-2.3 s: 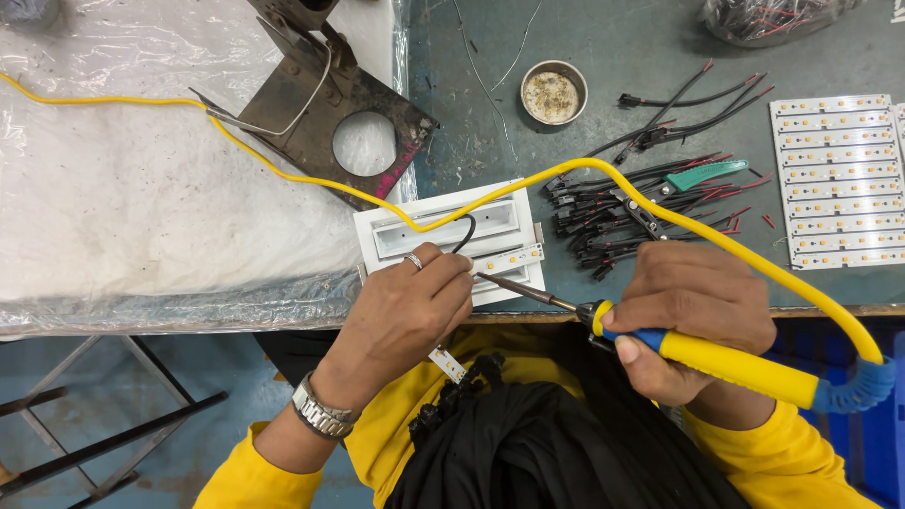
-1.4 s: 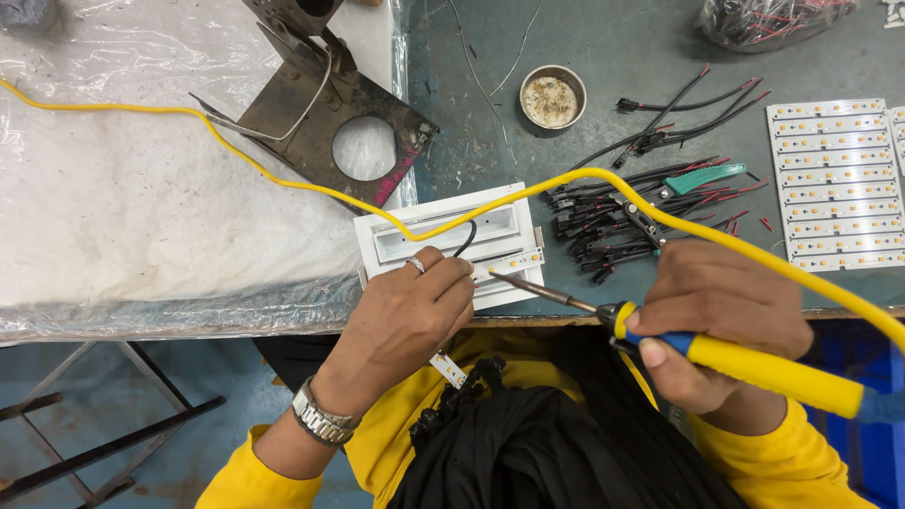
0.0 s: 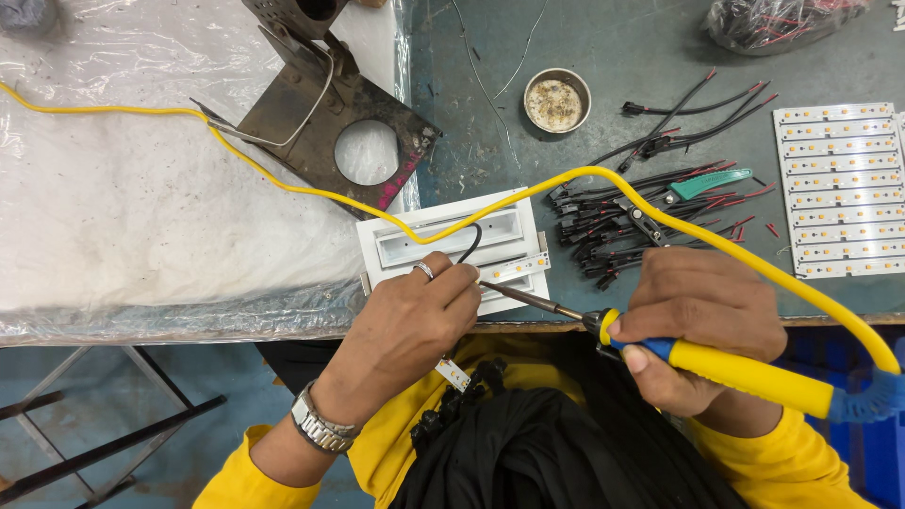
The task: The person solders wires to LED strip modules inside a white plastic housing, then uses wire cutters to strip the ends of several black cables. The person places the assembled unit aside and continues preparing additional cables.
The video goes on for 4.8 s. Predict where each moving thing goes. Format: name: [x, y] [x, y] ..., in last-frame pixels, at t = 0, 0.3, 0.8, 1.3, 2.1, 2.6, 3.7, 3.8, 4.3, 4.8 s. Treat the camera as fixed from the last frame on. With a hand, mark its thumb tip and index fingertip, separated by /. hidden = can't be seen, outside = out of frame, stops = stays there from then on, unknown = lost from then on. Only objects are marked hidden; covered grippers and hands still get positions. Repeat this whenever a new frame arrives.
yellow and blue soldering iron: [689, 355] [698, 356] [695, 357] [685, 354] [703, 358] [727, 249] outside stops
white LED strip module: [503, 271] [502, 270] [503, 269] [503, 268] [503, 270] [497, 274] [477, 249] [482, 238] [505, 234] [515, 235]
white LED strip module: [451, 372] [451, 372] [451, 372] [451, 372] [451, 372] [451, 372] [438, 375] [442, 374] [444, 389] [450, 384]
left hand: [465, 311]/[468, 297] [465, 308]/[463, 302] [466, 307]/[467, 296] [461, 306]/[463, 297] [462, 308]/[462, 299] [470, 304]/[468, 292] [458, 275]/[456, 270] [465, 271]/[462, 266] [491, 257]/[488, 245] [493, 243]/[494, 230]
right hand: [623, 341]/[623, 322] [627, 337]/[632, 319] [625, 341]/[632, 322] [622, 342]/[624, 324] [640, 340]/[641, 324] [753, 277]/[705, 215] [551, 161]/[539, 118] [582, 213]/[587, 180] [498, 307]/[494, 227] [532, 233]/[536, 193]

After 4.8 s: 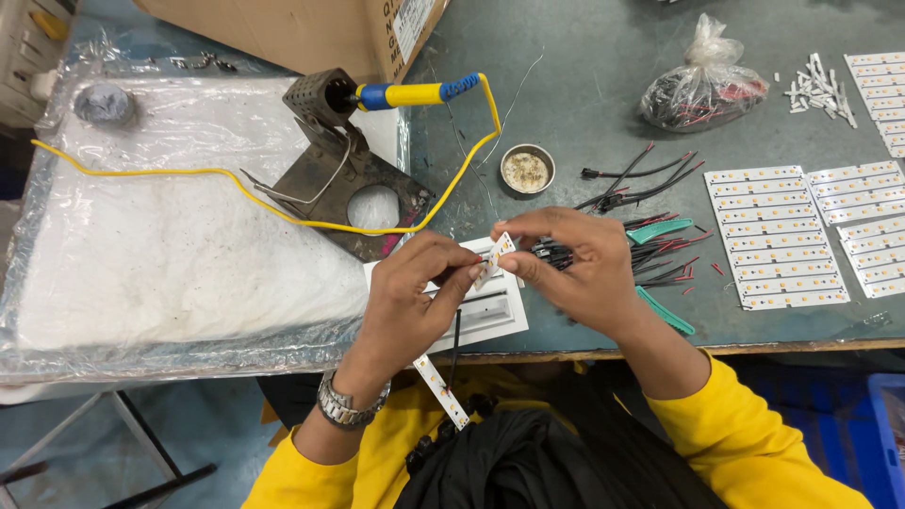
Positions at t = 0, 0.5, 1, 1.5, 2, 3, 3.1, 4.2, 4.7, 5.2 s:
white LED strip module: [491, 263] [492, 315] [486, 331] [471, 315] [464, 318] stops
left hand: [474, 271]/[474, 260] [481, 317]/[477, 304] [467, 342]/[470, 329] [455, 322]/[453, 311] [452, 332]/[448, 323] [452, 327]/[446, 321] [453, 327]/[445, 322] [445, 329]/[439, 324] stops
right hand: [504, 261]/[506, 229] [523, 294]/[518, 269] [507, 334]/[514, 305] [495, 324]/[504, 296] [486, 329]/[492, 298] stops

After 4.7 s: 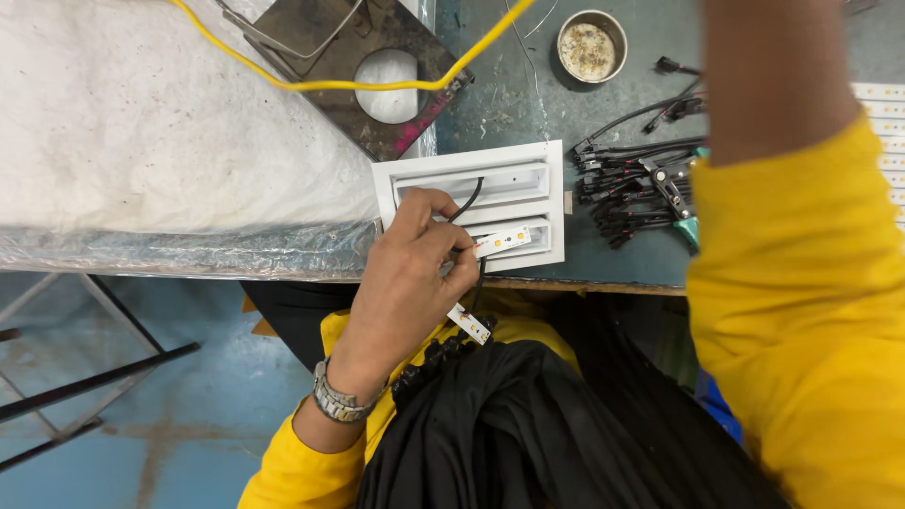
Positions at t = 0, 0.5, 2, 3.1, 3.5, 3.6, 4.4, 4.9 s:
yellow and blue soldering iron: hidden hidden [805, 118] [708, 258] [727, 275] [734, 272] [733, 282] [710, 297]

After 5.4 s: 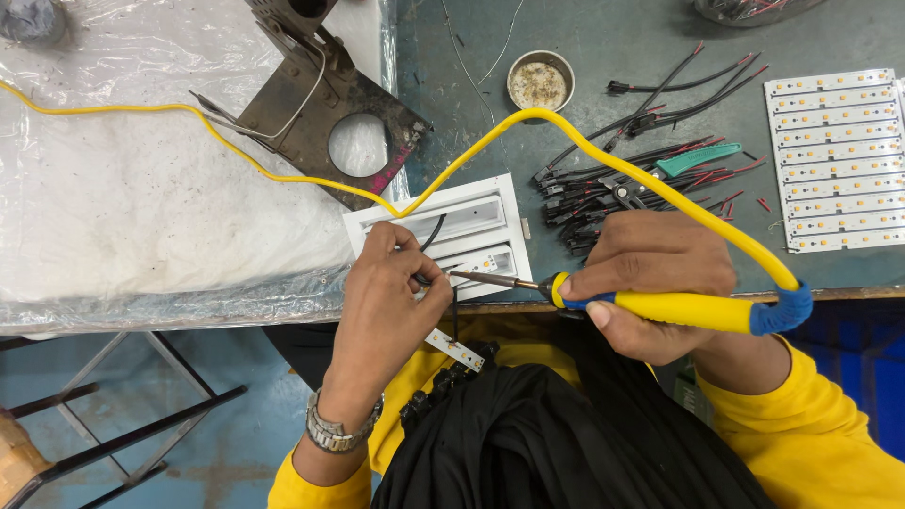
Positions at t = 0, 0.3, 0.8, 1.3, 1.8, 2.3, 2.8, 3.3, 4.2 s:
yellow and blue soldering iron: [629, 305] [642, 299] [624, 299] [638, 294] [631, 293] [618, 294] [647, 275] [653, 271] [618, 296]
right hand: [594, 299]/[577, 282] [602, 296]/[585, 278] [586, 295]/[572, 279] [597, 293]/[583, 273] [591, 293]/[576, 274] [578, 295]/[564, 276] [604, 275]/[590, 253] [604, 277]/[596, 247] [577, 292]/[565, 272]

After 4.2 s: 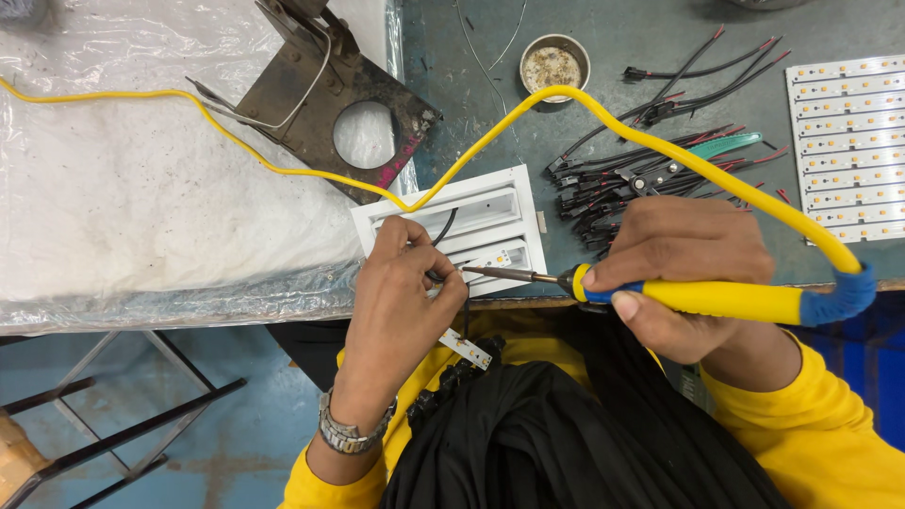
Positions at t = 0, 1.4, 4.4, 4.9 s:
right hand: [615, 291]/[601, 270] outside unknown

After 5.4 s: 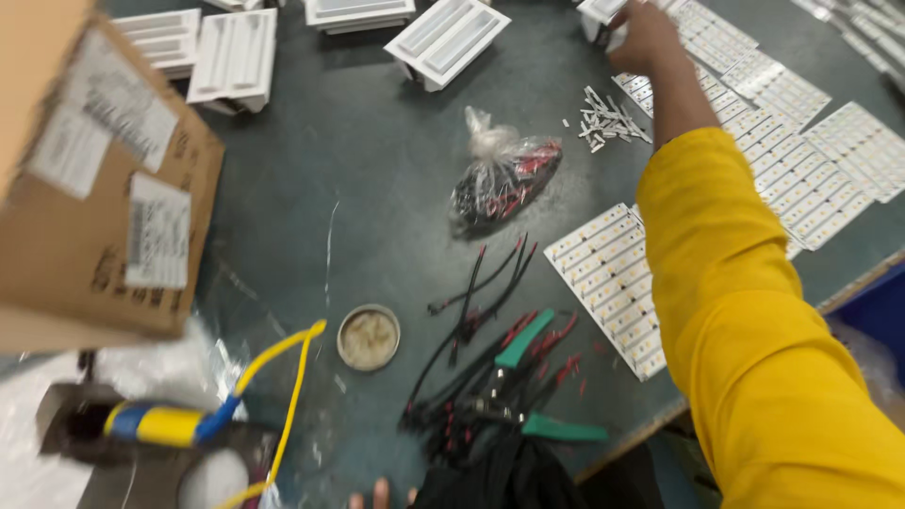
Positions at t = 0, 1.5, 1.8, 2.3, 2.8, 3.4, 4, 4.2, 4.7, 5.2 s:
white plastic two-slot housing: [605, 18] [415, 161] stops
short black cable with red tip: hidden outside outside [721, 464] [526, 508] [432, 468] [489, 481] [475, 481] [507, 498] [497, 480]
left hand: [417, 472]/[416, 453] outside outside [524, 473]/[517, 456] [512, 486]/[496, 484] [439, 482]/[432, 437] [478, 488]/[481, 450] [467, 490]/[464, 453] [513, 463]/[507, 446] [504, 455]/[495, 437]
right hand: [598, 61]/[599, 19] [657, 433]/[617, 384] outside [654, 411]/[654, 389] [552, 489]/[525, 462] [531, 495]/[528, 474] [572, 356]/[558, 338] [580, 350]/[574, 337] [589, 388]/[590, 372] [601, 373]/[588, 342]

